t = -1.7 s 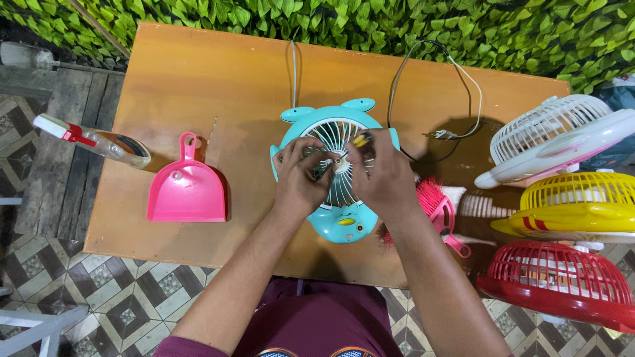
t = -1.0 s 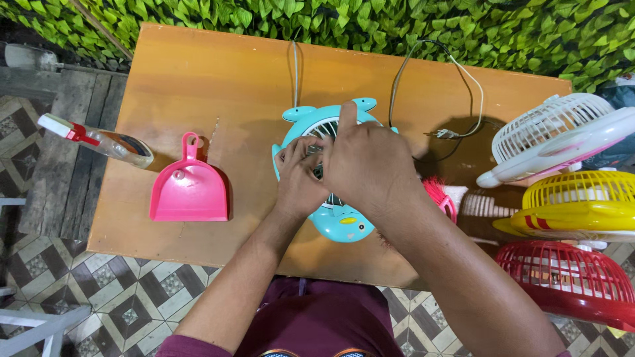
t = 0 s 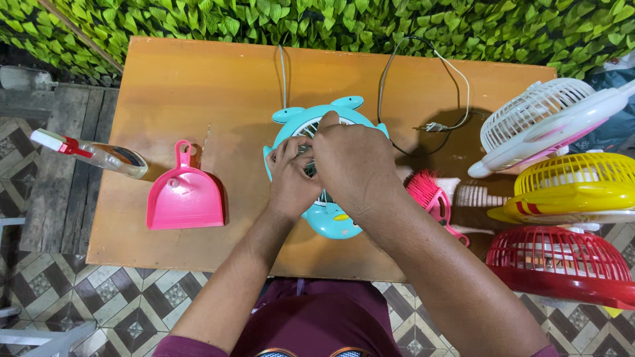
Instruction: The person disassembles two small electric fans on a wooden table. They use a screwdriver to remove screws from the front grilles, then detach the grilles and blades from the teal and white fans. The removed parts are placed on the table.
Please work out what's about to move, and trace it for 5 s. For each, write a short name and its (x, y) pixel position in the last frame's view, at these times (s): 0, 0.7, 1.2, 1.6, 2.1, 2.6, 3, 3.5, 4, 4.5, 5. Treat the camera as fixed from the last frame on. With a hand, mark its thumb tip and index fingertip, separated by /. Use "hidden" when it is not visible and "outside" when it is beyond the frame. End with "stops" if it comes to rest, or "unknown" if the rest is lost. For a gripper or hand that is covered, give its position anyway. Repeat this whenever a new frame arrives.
teal penguin fan: (325, 165) (325, 164) (325, 167) (329, 171) (329, 171) (331, 172) (322, 170) (276, 226) (185, 227) (239, 232) (211, 172)
yellow-handled screwdriver: hidden hidden (333, 144) (281, 243) (331, 279) (383, 249) (380, 238) (369, 243) stops
left hand: (328, 168)/(323, 154) (327, 171)/(323, 158) (326, 169)/(321, 147) (281, 198)/(290, 206) (318, 252)/(322, 242) (308, 236)/(329, 208) (316, 221)/(330, 195) (261, 296)/(232, 232) (145, 265)/(153, 265) (150, 245)/(180, 220) (143, 213)/(164, 191)
right hand: (332, 158)/(341, 140) (324, 155)/(331, 136) (340, 135)/(362, 120) (282, 233)/(292, 219) (341, 272)/(343, 261) (375, 252)/(387, 249) (380, 246)/(395, 250) (355, 206)/(362, 200) (323, 213)/(313, 223) (307, 137)/(298, 129) (310, 231)/(319, 215)

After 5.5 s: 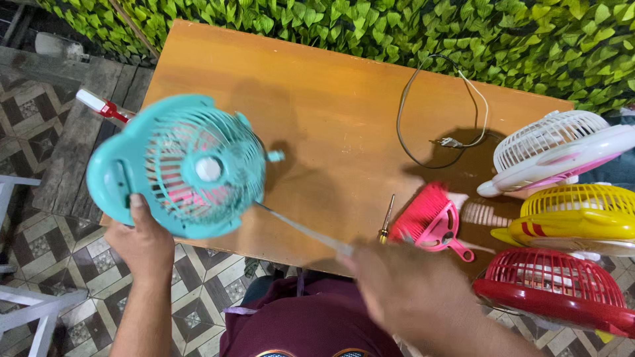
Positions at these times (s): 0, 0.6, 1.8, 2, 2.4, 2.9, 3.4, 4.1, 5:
teal penguin fan: (184, 167) (236, 189) (281, 212) (273, 189) (272, 170) (339, 128) (310, 148) (296, 178) (218, 327)
left hand: (136, 196)/(150, 206) (146, 213)/(177, 187) (192, 203)/(220, 184) (190, 198)/(215, 179) (223, 205)/(237, 221) (257, 155)/(253, 132) (261, 167)/(257, 169) (250, 198)/(247, 202) outside
right hand: (353, 270)/(362, 258) (338, 186)/(339, 182) (378, 145)/(357, 150) (363, 166)/(335, 166) (360, 179)/(346, 168) (344, 197)/(323, 205) (352, 201)/(334, 209) (351, 186)/(354, 184) (281, 296)/(283, 274)

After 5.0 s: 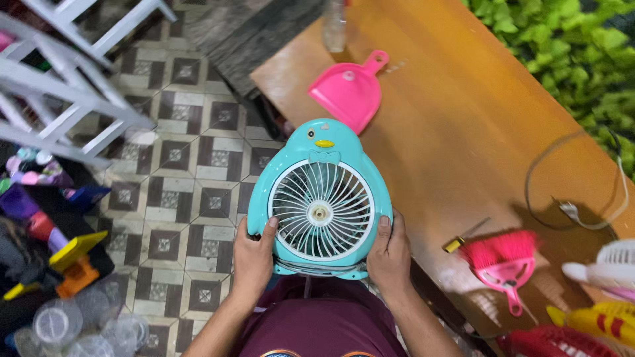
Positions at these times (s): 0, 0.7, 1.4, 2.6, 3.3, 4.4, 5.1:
teal penguin fan: (319, 201) (141, 188) (68, 69) outside outside outside outside
left hand: (275, 219)/(269, 219) (114, 223)/(109, 212) (40, 105)/(32, 106) outside outside outside outside
right hand: (383, 216)/(382, 205) (204, 178)/(216, 170) (135, 59)/(154, 63) (220, 19)/(238, 29) (276, 34)/(291, 43) outside outside

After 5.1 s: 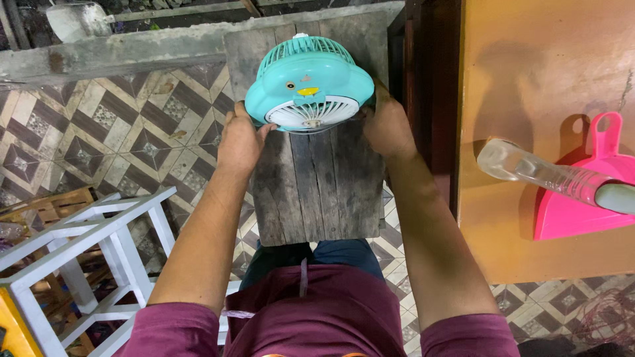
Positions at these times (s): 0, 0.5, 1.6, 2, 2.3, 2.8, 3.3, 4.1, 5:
teal penguin fan: (309, 87) (305, 89) outside stops
left hand: (274, 129)/(243, 106) (268, 127)/(241, 104) (265, 125)/(227, 92) (280, 181)/(248, 143) (363, 281)/(359, 246) outside outside outside outside
right hand: (366, 107)/(370, 76) (355, 115)/(359, 91) (354, 116)/(379, 90) (367, 227)/(420, 181) outside outside outside outside outside

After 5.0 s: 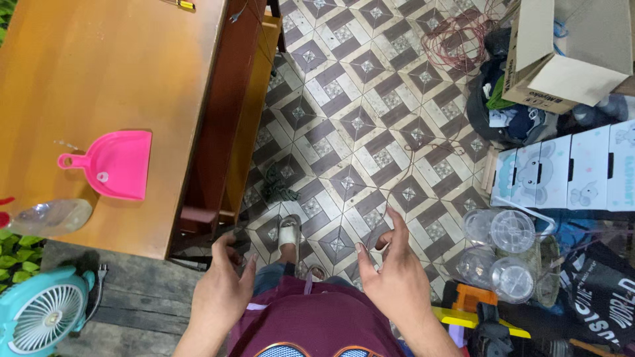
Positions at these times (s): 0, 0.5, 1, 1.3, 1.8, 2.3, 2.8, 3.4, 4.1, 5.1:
left hand: (254, 263)/(228, 238) (254, 189)/(229, 163) (269, 135)/(244, 106) (296, 95)/(272, 83) (296, 74)/(262, 58) (272, 30)/(240, 19) (274, 14)/(236, 5) (273, 27)/(246, 24) (301, 155)/(283, 148) (294, 149)/(282, 142)
right hand: (361, 254)/(395, 210) (337, 175)/(372, 134) (345, 101)/(379, 58) (367, 47)/outside (361, 12)/outside outside outside outside (347, 135)/(354, 110) (335, 146)/(338, 125)

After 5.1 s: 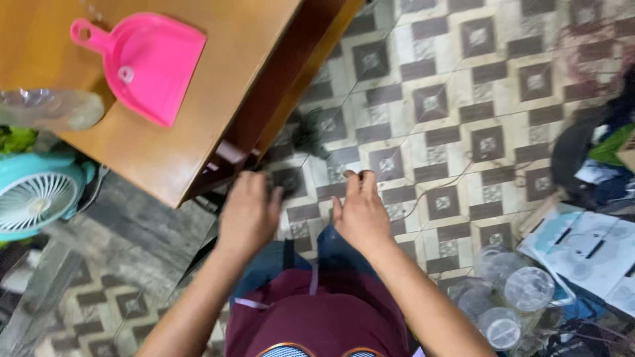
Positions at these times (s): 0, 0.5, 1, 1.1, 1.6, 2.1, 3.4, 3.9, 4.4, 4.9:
yellow-handled screwdriver: outside outside outside outside outside outside (126, 14) (135, 48) (170, 119) (150, 97)
pink dustpan: (151, 65) (151, 65) (151, 65) (151, 65) (151, 65) (151, 65) outside outside (163, 79) (150, 51)
left hand: (279, 193)/(266, 178) (220, 110)/(200, 97) outside outside outside outside (204, 87)/(191, 92) (224, 117)/(210, 125) (261, 157)/(246, 167) (254, 141)/(235, 150)
right hand: (335, 201)/(349, 173) (313, 99)/(330, 66) outside outside outside outside outside outside (207, 22)/(202, 30) outside

